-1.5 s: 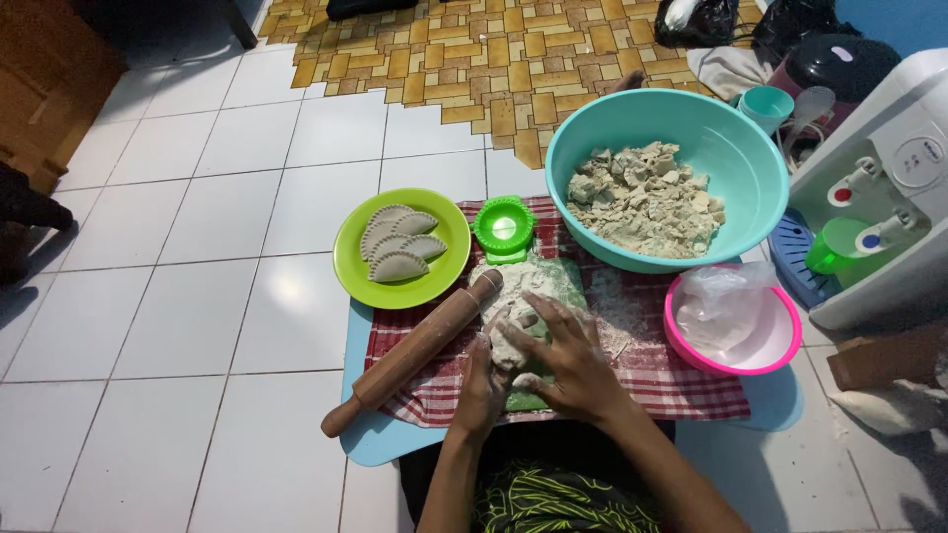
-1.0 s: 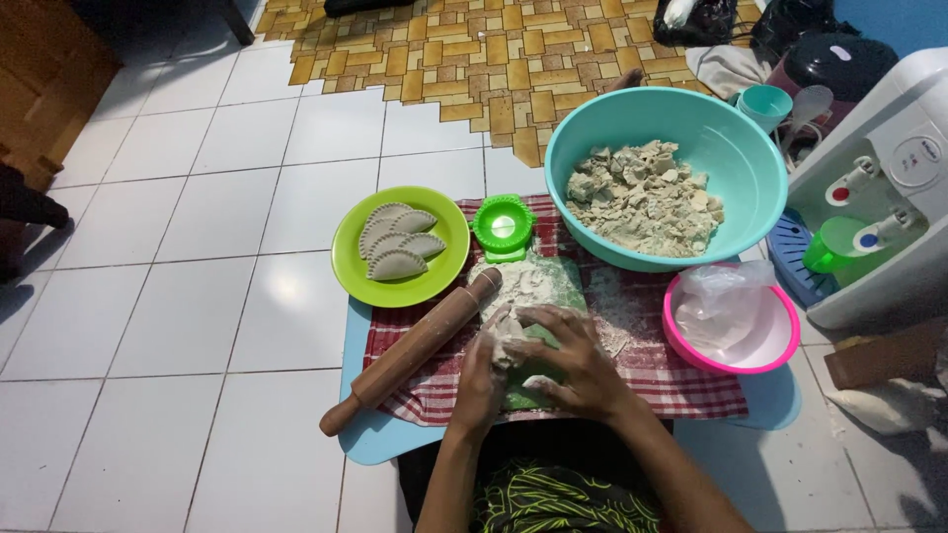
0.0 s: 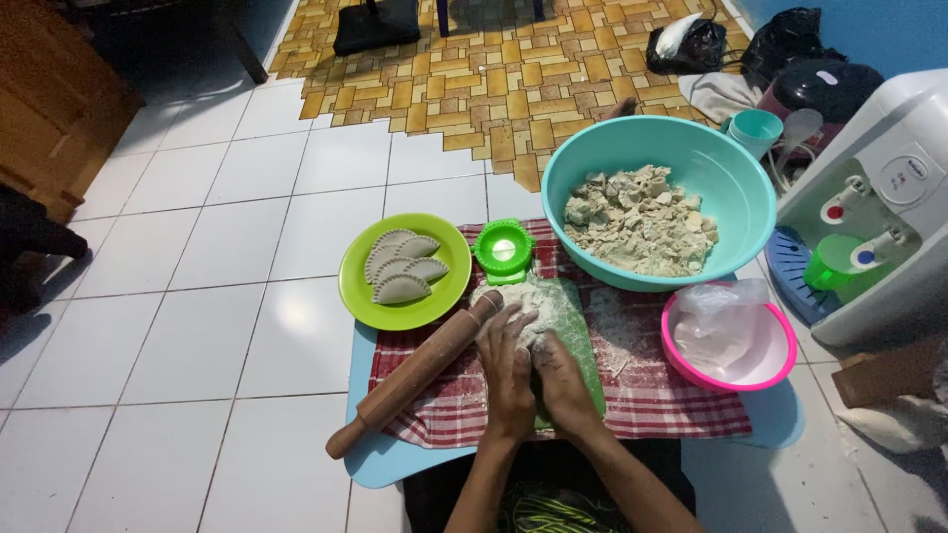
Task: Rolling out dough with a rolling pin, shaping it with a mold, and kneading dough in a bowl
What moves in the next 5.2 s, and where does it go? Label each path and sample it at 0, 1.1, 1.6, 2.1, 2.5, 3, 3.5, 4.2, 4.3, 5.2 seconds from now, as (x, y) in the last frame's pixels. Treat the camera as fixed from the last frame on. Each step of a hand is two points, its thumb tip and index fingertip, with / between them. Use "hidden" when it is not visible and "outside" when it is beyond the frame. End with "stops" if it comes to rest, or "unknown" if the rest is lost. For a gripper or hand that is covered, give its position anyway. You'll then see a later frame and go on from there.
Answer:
small lump of pale dough: (530, 343) (567, 355) (549, 352) (545, 347) (553, 348) (569, 351) (546, 350) (537, 354) (541, 354) (552, 364)
left hand: (524, 345)/(536, 316) (516, 349)/(515, 317) (528, 351)/(522, 319) (536, 356)/(528, 322) (551, 358)/(532, 323) (511, 351)/(522, 322) (514, 353)/(523, 324) (517, 351)/(527, 324) (520, 352)/(527, 324) (533, 353)/(533, 354)
right hand: (536, 354)/(524, 337) (568, 332)/(569, 360) (564, 337)/(542, 314) (562, 333)/(539, 313) (569, 326)/(550, 335) (573, 320)/(557, 340) (563, 322)/(537, 322) (548, 346)/(534, 330) (551, 338)/(537, 327) (551, 337)/(546, 349)

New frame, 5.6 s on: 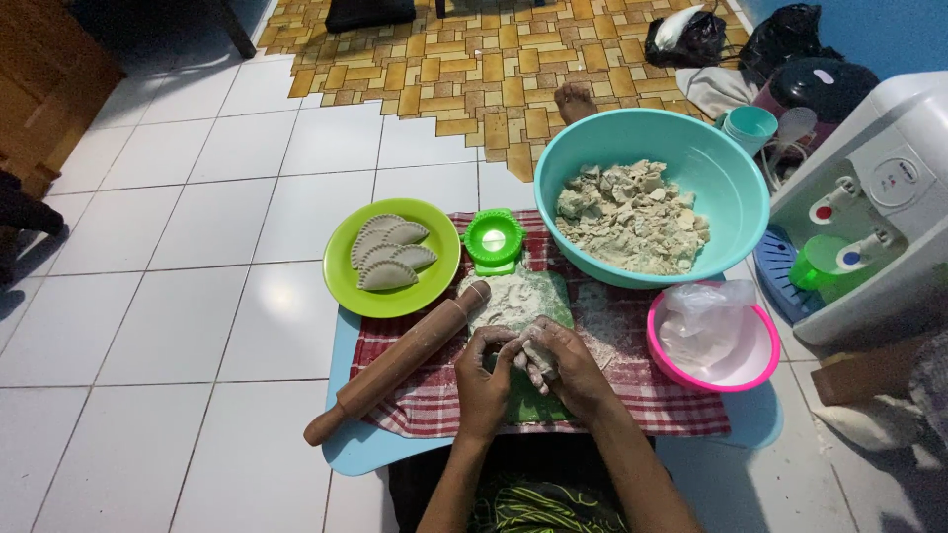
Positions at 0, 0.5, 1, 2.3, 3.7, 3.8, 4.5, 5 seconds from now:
small lump of pale dough: (538, 352) (535, 353) (534, 355) (556, 348) (542, 345) (540, 344) (545, 341) (557, 349)
left hand: (520, 339)/(516, 342) (517, 341)/(514, 342) (514, 339)/(512, 339) (487, 329)/(501, 333) (495, 331)/(505, 334) (504, 330)/(508, 333) (501, 333)/(511, 353) (503, 339)/(506, 331)
right hand: (538, 327)/(531, 337) (536, 324)/(529, 333) (535, 325)/(525, 333) (566, 305)/(557, 350) (553, 309)/(539, 336) (548, 313)/(535, 330) (550, 317)/(531, 323) (569, 314)/(556, 351)

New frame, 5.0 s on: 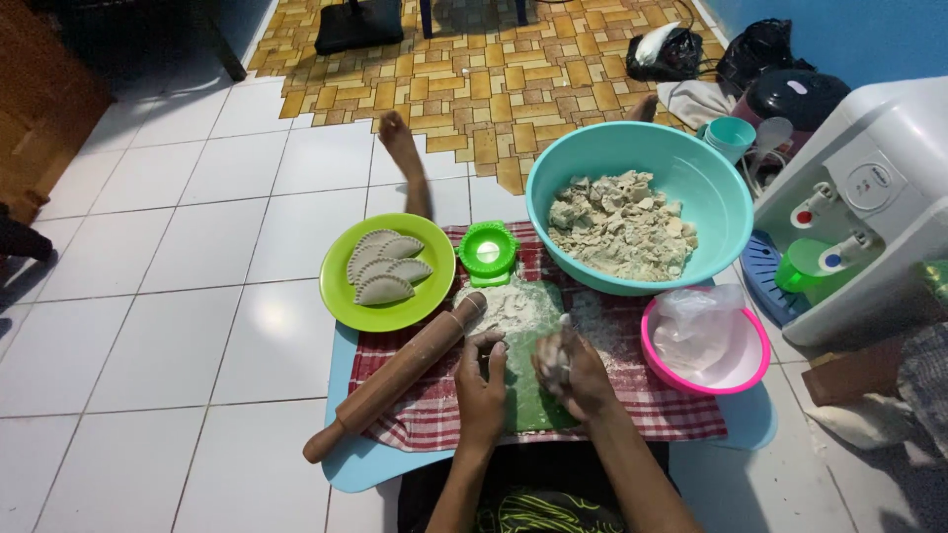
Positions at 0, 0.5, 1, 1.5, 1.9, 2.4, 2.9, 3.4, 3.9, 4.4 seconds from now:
small lump of pale dough: (554, 358) (541, 333) (542, 331) (547, 338) (556, 342) (556, 339) (556, 336) (552, 338) (549, 337) (544, 341)
right hand: (566, 323)/(554, 360) (548, 346)/(537, 306) (566, 318)/(536, 314) (572, 310)/(521, 322) (595, 307)/(537, 327) (592, 305)/(537, 324) (578, 306)/(542, 326) (564, 314)/(536, 323) (561, 314)/(533, 323) (553, 318)/(538, 334)

